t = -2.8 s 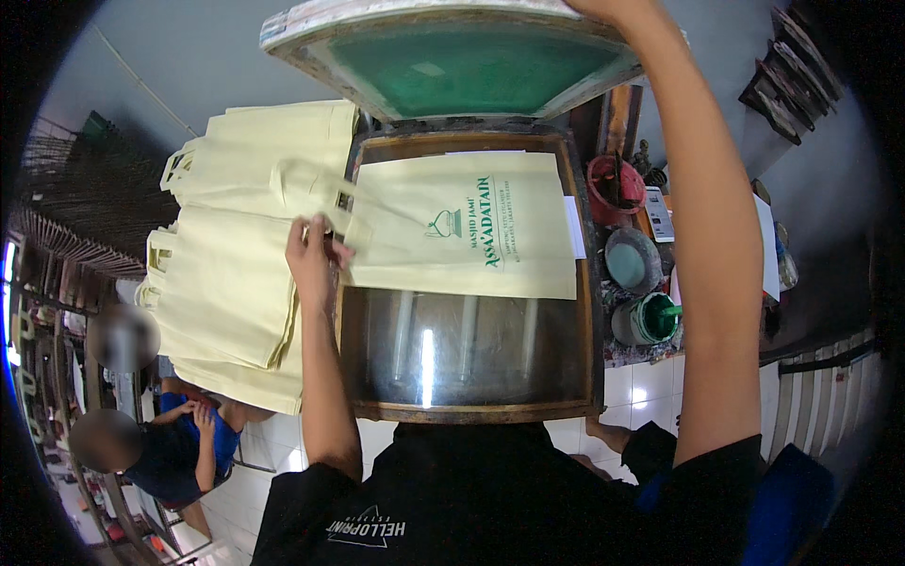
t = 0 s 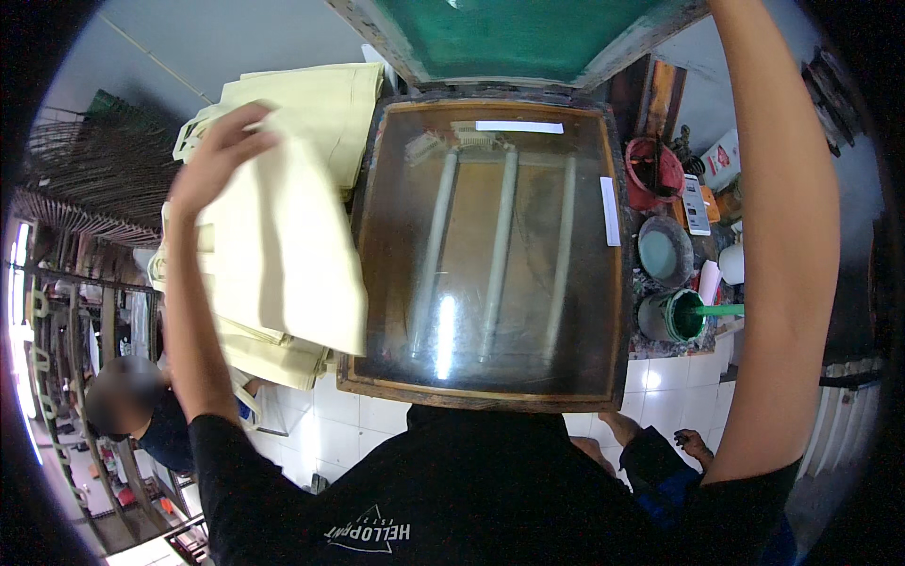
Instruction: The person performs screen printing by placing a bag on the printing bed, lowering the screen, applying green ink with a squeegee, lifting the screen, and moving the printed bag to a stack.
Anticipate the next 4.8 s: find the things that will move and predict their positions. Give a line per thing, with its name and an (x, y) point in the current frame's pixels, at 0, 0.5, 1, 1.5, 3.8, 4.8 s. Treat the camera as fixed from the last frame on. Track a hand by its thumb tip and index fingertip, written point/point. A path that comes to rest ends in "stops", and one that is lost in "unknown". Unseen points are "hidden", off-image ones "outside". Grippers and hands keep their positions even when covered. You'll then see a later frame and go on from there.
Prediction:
screen printing frame with green mesh: (509, 35) (512, 27) (516, 19) (519, 12) hidden (501, 203)
cream tote bag: (283, 241) (483, 228) (477, 229) (484, 233) (486, 217) (369, 214)
left hand: (275, 143)/(280, 125) (557, 168)/(561, 135) (532, 165)/(522, 124) (306, 211)/(291, 211) (599, 199)/(567, 147) (476, 323)/(485, 331)

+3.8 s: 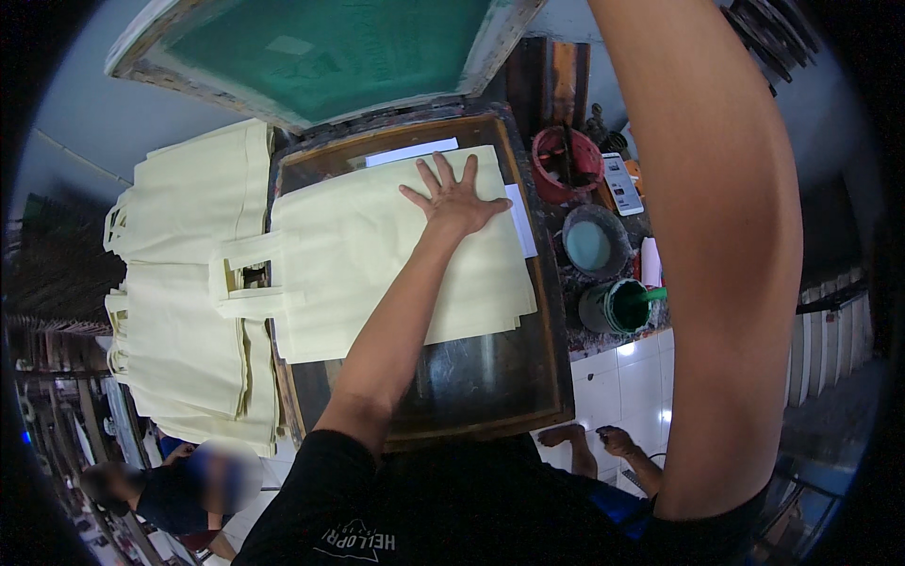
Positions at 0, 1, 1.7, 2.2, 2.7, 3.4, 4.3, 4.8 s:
screen printing frame with green mesh: hidden (396, 245) (408, 237) (409, 242) (399, 245) (399, 245) (356, 226) (345, 55)
metal-handled squeegee: hidden (379, 311) (404, 331) (382, 145) (376, 153) (386, 273) (342, 259) hidden
cream tote bag: (403, 248) (276, 283) (276, 283) (276, 283) (276, 283) (276, 283) (276, 283) (397, 242)
left hand: (511, 207)/(468, 159) (396, 373)/(409, 377) (413, 376)/(417, 394) (394, 386)/(419, 384) (350, 163)/(342, 153) (360, 283)/(351, 274) (304, 346)/(201, 302) (315, 298)/(284, 271)

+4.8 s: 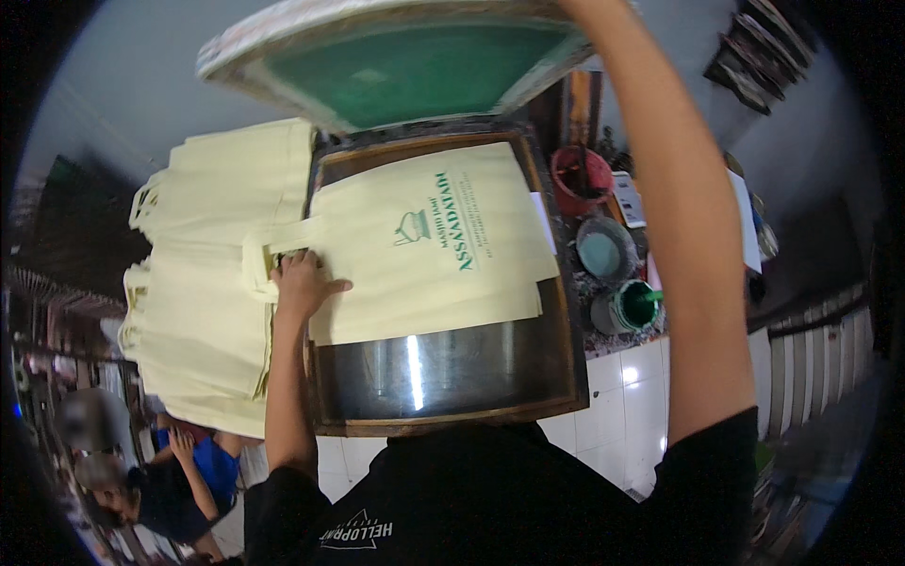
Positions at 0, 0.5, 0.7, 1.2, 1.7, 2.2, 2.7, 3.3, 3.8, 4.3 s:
screen printing frame with green mesh: (410, 64) (424, 57) (424, 46) (418, 54) (405, 57) (406, 55) (394, 58) (399, 67) (411, 69) (433, 236)
cream tote bag: (431, 238) (367, 236) (256, 270) (149, 364) (149, 364) hidden hidden hidden hidden hidden
cream tote bag: hidden (421, 325) (421, 325) (419, 254) (423, 253) (424, 255) (426, 253) (432, 249) (434, 248) (318, 250)
left hand: (346, 289)/(316, 261) (256, 234)/(255, 238) (152, 280)/(147, 280) (443, 212)/(437, 189) (488, 191)/(489, 171) (489, 187)/(492, 175) (522, 216)/(495, 172) (532, 213)/(500, 169) (533, 202)/(494, 156) (428, 352)/(441, 362)
right hand: outside outside outside outside outside outside outside outside outside (473, 289)/(479, 277)

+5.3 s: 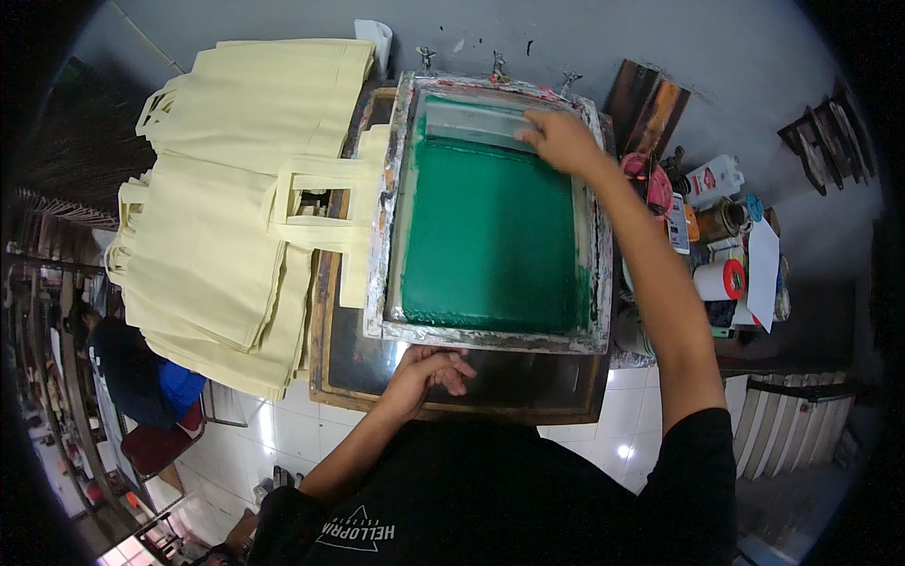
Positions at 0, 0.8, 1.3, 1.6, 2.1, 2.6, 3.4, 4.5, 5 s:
screen printing frame with green mesh: (491, 215) (493, 212) (493, 212) (493, 212) (508, 192) (520, 21) (551, 17) (486, 17) (508, 21)
metal-handled squeegee: (492, 127) (484, 132) (475, 240) (471, 314) (497, 277) hidden hidden hidden hidden
cream tote bag: (359, 212) (359, 212) (359, 212) (359, 212) (359, 212) (480, 218) (219, 239) (171, 375) hidden
cream tote bag: hidden hidden hidden hidden hidden hidden (461, 233) (479, 221) (482, 217)
left hand: (453, 354)/(465, 355) (454, 132)/(451, 119) (438, 241)/(438, 227) (425, 320)/(430, 305) (402, 317)/(294, 239) (372, 244)/(343, 206) (147, 183)/(123, 171) (590, 205)/(556, 150) (608, 179)/(569, 128)
right hand: (520, 137)/(523, 124) (496, 146)/(530, 137) (492, 254)/(533, 244) (506, 326)/(524, 315) (572, 294)/(580, 277) outside outside unknown

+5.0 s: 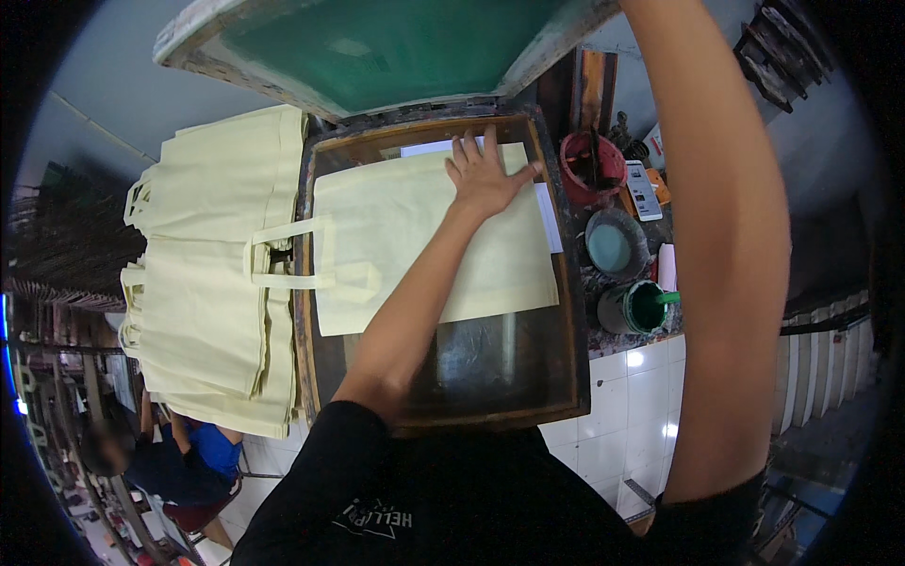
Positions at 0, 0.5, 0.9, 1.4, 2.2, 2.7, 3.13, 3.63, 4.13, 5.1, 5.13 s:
screen printing frame with green mesh: (403, 50) (430, 232) (431, 230) (430, 231) (435, 221) stops
metal-handled squeegee: hidden (427, 296) (433, 310) (427, 236) (428, 310) (447, 332) stops
cream tote bag: (436, 238) (320, 258) stops
white tub of green ink: (633, 307) (633, 307) (633, 307) (633, 307) (633, 307) (633, 307) (632, 306) (652, 320) (453, 345) (383, 287) (382, 285)
green ink spatula: (666, 299) (666, 299) (666, 299) (666, 299) (666, 299) (666, 299) (680, 294) (704, 272) (497, 263) (443, 285) (450, 282)
left hand: (539, 168)/(493, 131) (426, 357)/(437, 359) (431, 359)/(441, 370) (434, 364)/(442, 377) (431, 389)/(450, 394) (443, 409)/(458, 413) (507, 387)/(518, 387) (603, 377)/(594, 332) (467, 394)/(410, 285) (394, 318)/(346, 249) (394, 316)/(346, 248)
right hand: outside (473, 305)/(471, 286) (481, 320)/(482, 307) (459, 239)/(469, 231) (477, 316)/(468, 296) (481, 359)/(482, 334) (607, 329)/(650, 316) (631, 341)/(671, 306) (517, 338)/(510, 225) (490, 249)/(480, 266) (497, 245)/(485, 262)

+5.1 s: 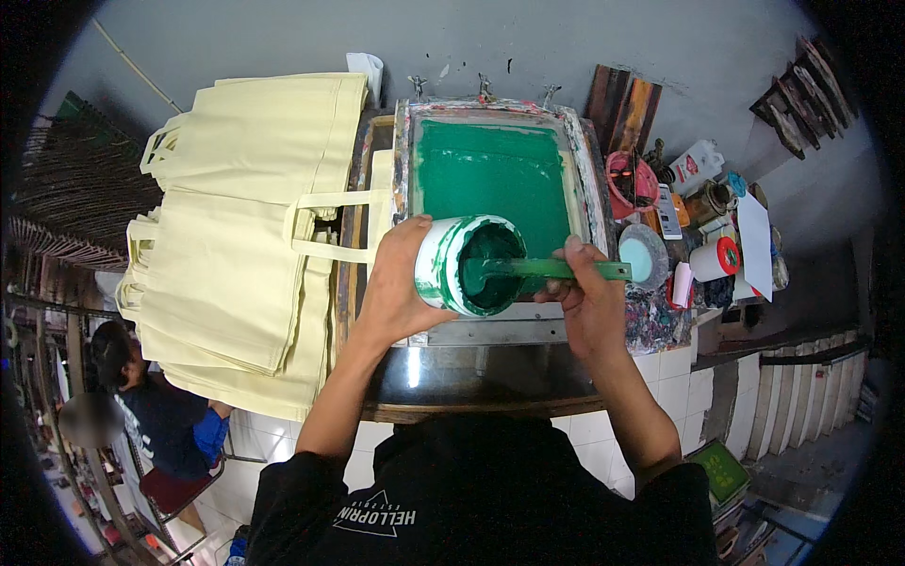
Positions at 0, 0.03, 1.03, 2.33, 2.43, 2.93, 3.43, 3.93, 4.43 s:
white tub of green ink: (470, 265) (469, 263) (422, 233) (482, 241) (476, 239) (465, 202) (404, 221) (406, 242) (556, 267)
green ink spatula: (544, 267) (548, 266) (590, 148) (564, 241) (558, 236) (562, 185) (525, 177) (541, 236) (660, 247)
left hand: (460, 299)/(431, 222) (460, 297)/(430, 221) (451, 288)/(395, 220) (477, 285)/(431, 212) (472, 284)/(428, 211) (472, 255)/(431, 193) (418, 275)/(358, 219) (421, 288)/(360, 232) (522, 296)/(493, 221)
right hand: (579, 241)/(563, 256) (583, 238)/(566, 253) (633, 151)/(619, 150) (564, 242)/(553, 236) (581, 223)/(566, 217) (645, 196)/(630, 185) (530, 195)/(524, 169) (550, 268)/(543, 251) (690, 247)/(688, 223)

